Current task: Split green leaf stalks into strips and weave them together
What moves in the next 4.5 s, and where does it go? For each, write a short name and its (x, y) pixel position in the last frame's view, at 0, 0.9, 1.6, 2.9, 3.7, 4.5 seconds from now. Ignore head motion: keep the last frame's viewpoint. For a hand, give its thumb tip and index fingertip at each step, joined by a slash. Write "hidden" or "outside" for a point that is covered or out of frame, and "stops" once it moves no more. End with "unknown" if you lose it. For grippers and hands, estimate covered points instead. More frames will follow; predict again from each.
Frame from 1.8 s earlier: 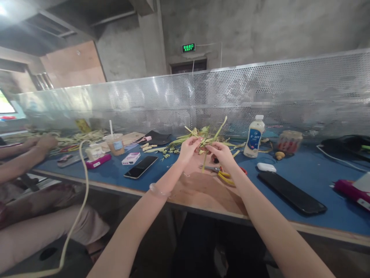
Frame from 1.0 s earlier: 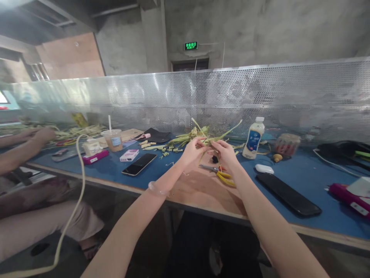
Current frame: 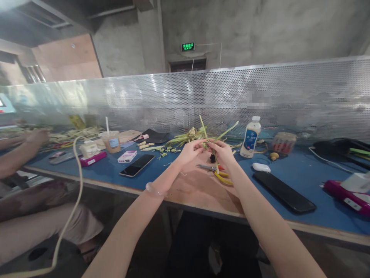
left hand: (205, 150)/(208, 140) (202, 143)/(202, 144) (204, 145)/(205, 147) (200, 145)/(197, 146) (205, 148)/(204, 150) (205, 148)/(204, 149)
right hand: (209, 144)/(209, 142) (205, 148)/(205, 148) (206, 144)/(202, 140) (208, 146)/(207, 137) (209, 142)/(208, 143) (208, 148)/(208, 145)

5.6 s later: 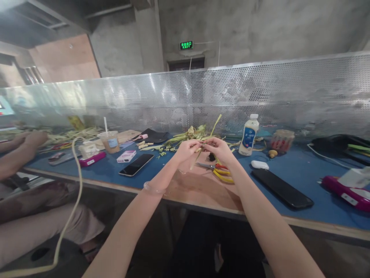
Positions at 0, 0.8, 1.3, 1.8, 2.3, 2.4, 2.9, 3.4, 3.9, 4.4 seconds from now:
left hand: (201, 146)/(204, 148) (201, 153)/(202, 152) (201, 150)/(198, 148) (203, 152)/(202, 144) (201, 148)/(202, 141) (201, 148)/(202, 141) (201, 147)/(202, 142) (205, 148)/(205, 141) (203, 148)/(204, 140) (196, 143)/(196, 138)
right hand: (204, 146)/(204, 144) (206, 145)/(207, 144) (205, 146)/(205, 144) (204, 147)/(204, 145) (201, 157)/(200, 142) (199, 157)/(200, 142) (203, 146)/(201, 141) (205, 145)/(205, 136) (205, 144)/(206, 138) (202, 151)/(208, 135)

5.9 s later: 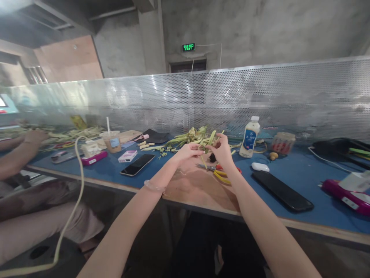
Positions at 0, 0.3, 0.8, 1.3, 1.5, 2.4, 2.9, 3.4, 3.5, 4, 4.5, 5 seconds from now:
woven green leaf strips: (206, 146) (205, 146) (203, 147) (202, 148) (202, 148) (204, 146) (206, 143) (205, 144) (206, 144) (206, 144) (202, 143) (200, 142)
left hand: (205, 154)/(207, 149) (204, 153)/(206, 148) (203, 153)/(204, 150) (203, 153)/(204, 149) (205, 154)/(204, 147) (208, 157)/(206, 148) (203, 159)/(202, 147) (200, 157)/(198, 144) (202, 154)/(199, 145) (204, 148)/(202, 149) (198, 142)/(196, 144) (195, 140)/(194, 143)
right hand: (207, 146)/(217, 134) (208, 145)/(209, 135) (207, 145)/(204, 150) (206, 147)/(211, 157) (207, 148)/(211, 156) (210, 142)/(206, 138) (217, 140)/(212, 131) (225, 146)/(223, 130) (226, 142)/(224, 130) (215, 140)/(212, 133) (208, 147)/(208, 134) (205, 149)/(201, 139)

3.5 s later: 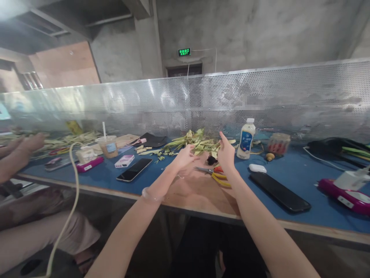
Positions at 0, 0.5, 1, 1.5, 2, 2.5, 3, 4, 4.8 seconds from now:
woven green leaf strips: (203, 148) (203, 147) (199, 146) (197, 145) (195, 147) (193, 145) (194, 144) (194, 144) (199, 143)
left hand: (200, 157)/(196, 148) (201, 151)/(199, 152) (195, 145)/(193, 147) (192, 144)/(191, 146) (189, 143)/(189, 145) (183, 140)/(184, 141) (186, 140)/(186, 141) (184, 141)/(183, 142) (194, 144)/(193, 140)
right hand: (222, 145)/(221, 133) (212, 143)/(209, 136) (205, 150)/(205, 137) (202, 153)/(198, 142) (199, 157)/(194, 142) (199, 157)/(194, 141) (201, 154)/(198, 136) (201, 156)/(200, 137) (203, 153)/(204, 135)

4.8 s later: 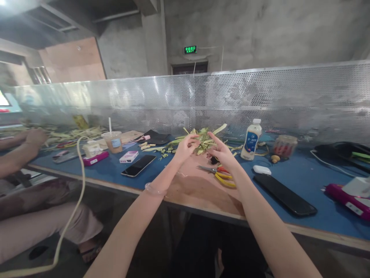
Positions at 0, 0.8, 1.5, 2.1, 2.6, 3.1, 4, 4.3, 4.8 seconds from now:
woven green leaf strips: (203, 142) (208, 146) (208, 153) (208, 153) (202, 147) (204, 148) (202, 150) (202, 149) (204, 147)
left hand: (199, 143)/(198, 138) (206, 152)/(206, 149) (210, 161)/(212, 157) (209, 159)/(209, 152) (202, 148)/(198, 144) (203, 148)/(201, 145) (202, 144)/(203, 149) (203, 146)/(202, 150) (204, 147)/(204, 150)
right hand: (208, 152)/(209, 133) (212, 144)/(210, 142) (209, 148)/(208, 150) (210, 144)/(206, 145) (203, 153)/(201, 147) (204, 152)/(202, 148) (203, 153)/(201, 152) (200, 155)/(198, 153) (200, 153)/(205, 138)

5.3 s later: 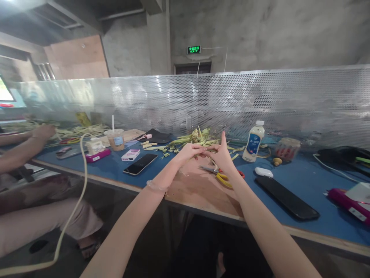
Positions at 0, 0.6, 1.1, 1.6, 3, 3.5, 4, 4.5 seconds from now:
left hand: (206, 150)/(209, 150) (200, 142)/(202, 144) (199, 141)/(200, 143) (198, 140)/(199, 141) (204, 144)/(205, 145) stops
right hand: (205, 151)/(224, 132) (212, 149)/(211, 145) (212, 149)/(207, 148) (209, 149)/(207, 151) (207, 151)/(204, 152) (207, 151)/(204, 152) (207, 151)/(204, 151) (213, 144)/(209, 152)

